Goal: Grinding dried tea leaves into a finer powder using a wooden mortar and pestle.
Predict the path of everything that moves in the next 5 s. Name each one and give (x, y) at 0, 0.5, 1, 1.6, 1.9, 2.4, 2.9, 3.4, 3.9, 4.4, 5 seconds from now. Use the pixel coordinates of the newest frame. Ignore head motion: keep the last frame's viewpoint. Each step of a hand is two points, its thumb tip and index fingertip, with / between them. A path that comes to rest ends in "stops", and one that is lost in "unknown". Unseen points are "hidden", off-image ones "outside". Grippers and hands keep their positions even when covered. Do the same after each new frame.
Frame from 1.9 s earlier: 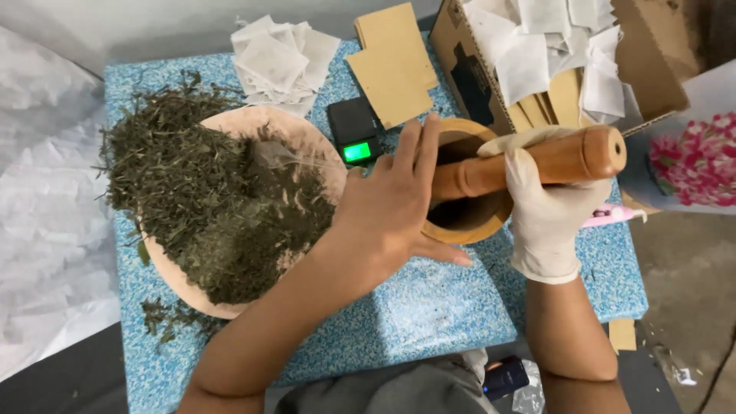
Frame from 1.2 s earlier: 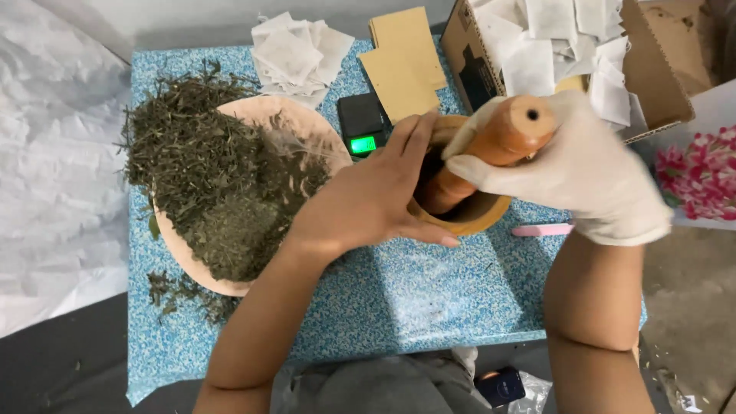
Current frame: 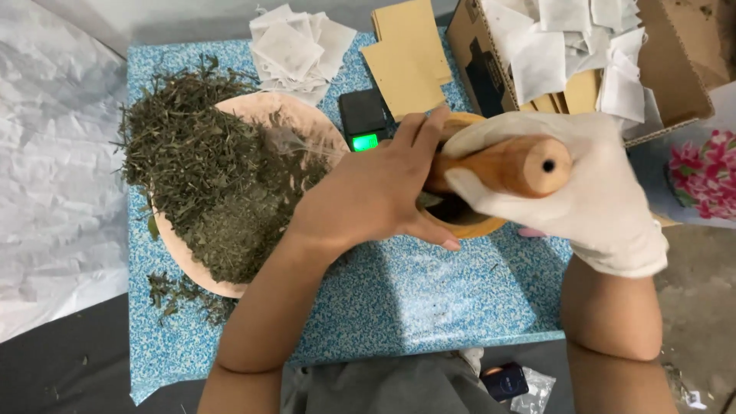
wooden pestle: (489, 168) (492, 167) (507, 163) (490, 170) (489, 172) (486, 191) (509, 167) (511, 146) (488, 166) (508, 183) (507, 160)
right hand: (459, 183)/(461, 155) (464, 172)/(498, 168) (475, 166)/(545, 187) (462, 178)/(462, 155) (467, 190)/(465, 150) (455, 201)/(456, 190) (477, 173)/(525, 187) (477, 161)/(506, 156) (463, 176)/(470, 164) (482, 202)/(471, 165) (491, 185)/(488, 140)

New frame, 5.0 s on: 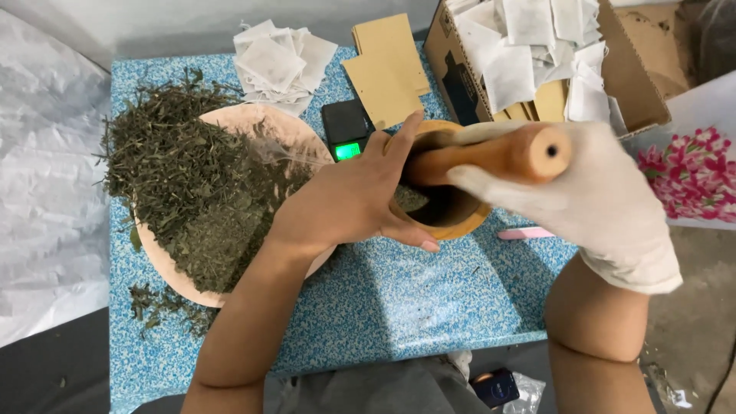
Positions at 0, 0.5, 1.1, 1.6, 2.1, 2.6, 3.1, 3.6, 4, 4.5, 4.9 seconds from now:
wooden pestle: (480, 162) (466, 187) (480, 162) (462, 179) (483, 179) (489, 171) (472, 167) (465, 191) (463, 186) (471, 194) (461, 195)
right hand: (464, 186)/(462, 144) (452, 205)/(441, 169) (453, 177)/(485, 171) (440, 191)/(441, 163) (456, 186)/(461, 166) (457, 185)/(460, 170) (453, 193)/(445, 152) (453, 214)/(434, 176) (448, 214)/(438, 170) (454, 224)/(447, 177) (441, 220)/(443, 189)

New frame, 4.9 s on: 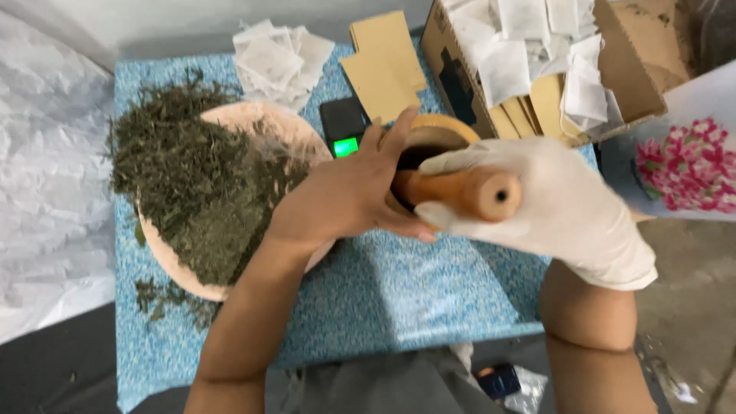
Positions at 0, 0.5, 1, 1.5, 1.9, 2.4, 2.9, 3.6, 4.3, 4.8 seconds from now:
wooden pestle: (452, 191) (491, 185) (473, 202) (457, 176) (460, 157) (443, 167) (464, 168) (449, 172) (483, 166) (480, 182)
wooden mortar: (434, 174) (431, 176) (428, 180) (429, 178) (424, 177) (424, 178) (427, 178) (425, 179) (426, 187) (427, 194)
left hand: (439, 240)/(420, 108) (452, 233)/(369, 144) (456, 221)/(364, 154) (455, 220)/(366, 151) (454, 219)/(370, 152) (457, 224)/(369, 153) (456, 223)/(369, 153) (456, 226)/(369, 154) (451, 234)/(368, 163) (458, 241)/(367, 156)
right hand: (432, 215)/(435, 185) (457, 177)/(484, 142) (439, 196)/(464, 165) (417, 170)/(440, 156) (428, 152)/(459, 151) (401, 160)/(444, 178) (422, 168)/(438, 165) (413, 167)/(432, 162) (451, 144)/(472, 150) (447, 165)/(462, 164)

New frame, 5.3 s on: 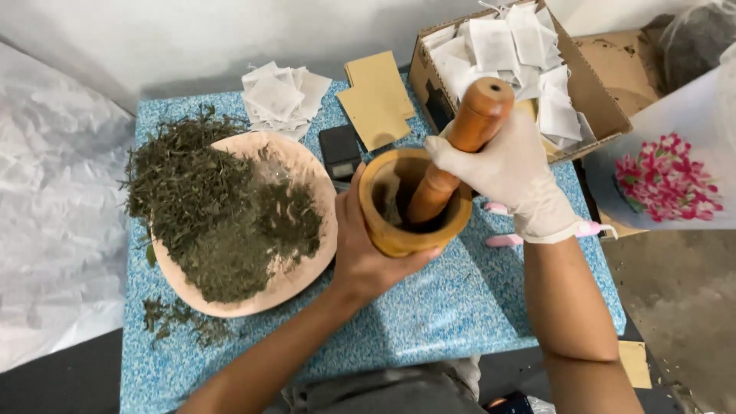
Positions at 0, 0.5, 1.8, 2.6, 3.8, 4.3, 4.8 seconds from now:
wooden pestle: (458, 153) (454, 137) (443, 149) (439, 160) (446, 164) (449, 154) (451, 161)
wooden mortar: (414, 202) (404, 174) (405, 188) (402, 189) (409, 192) (415, 194) (416, 196)
left hand: (438, 251)/(357, 166) (425, 206)/(369, 133) (426, 240)/(357, 175) (427, 238)/(358, 175) (429, 243)/(363, 176) (431, 246)/(368, 178) (432, 245)/(372, 182)
right hand: (429, 152)/(448, 143) (421, 154)/(433, 149) (407, 164)/(458, 164) (403, 173)/(439, 162) (412, 184)/(438, 171) (416, 171)/(466, 171) (419, 177)/(428, 149)

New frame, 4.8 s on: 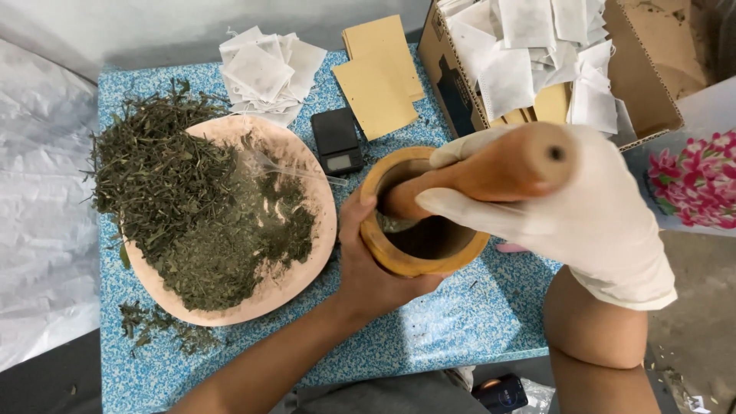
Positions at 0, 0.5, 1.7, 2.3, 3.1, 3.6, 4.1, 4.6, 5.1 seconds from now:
wooden pestle: (471, 179) (452, 155) (475, 152) (472, 143) (471, 162) (454, 161) (473, 151) (494, 173) (480, 203)
wooden mortar: (424, 213) (419, 190) (432, 189) (430, 190) (432, 188) (427, 193) (423, 189) stops
left hand: (440, 267)/(371, 198) (444, 246)/(377, 191) (484, 203)/(422, 112) (482, 201)/(423, 117) (480, 231)/(425, 114) (446, 251)/(409, 130) (447, 244)/(354, 182) (445, 242)/(355, 174) (444, 241)/(354, 173)
right hand: (430, 201)/(441, 160) (416, 171)/(482, 174) (435, 172)/(503, 159) (436, 164)/(456, 149) (441, 192)/(446, 161) (425, 184)/(461, 171) (437, 171)/(509, 192) (467, 165)/(484, 159) (450, 195)/(461, 173)

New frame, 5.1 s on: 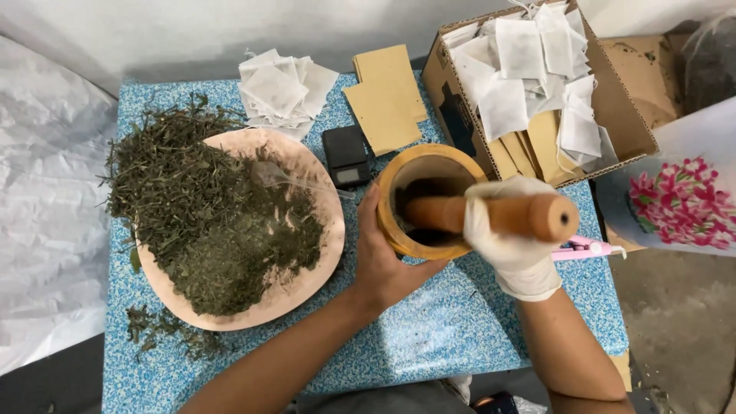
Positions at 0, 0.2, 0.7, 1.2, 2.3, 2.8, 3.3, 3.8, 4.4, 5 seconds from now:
wooden pestle: (485, 215) (479, 201) (482, 203) (489, 217) (457, 195) (448, 181) (467, 171) (467, 184) (473, 182) (474, 197)
right hand: (458, 208)/(467, 188) (456, 189)/(471, 178) (463, 192)/(470, 176) (465, 205)/(464, 190) (428, 210)/(458, 195) (420, 197)/(431, 175) (439, 177)/(487, 177) (437, 185)/(516, 199) (444, 191)/(507, 196) (436, 213)/(472, 214)

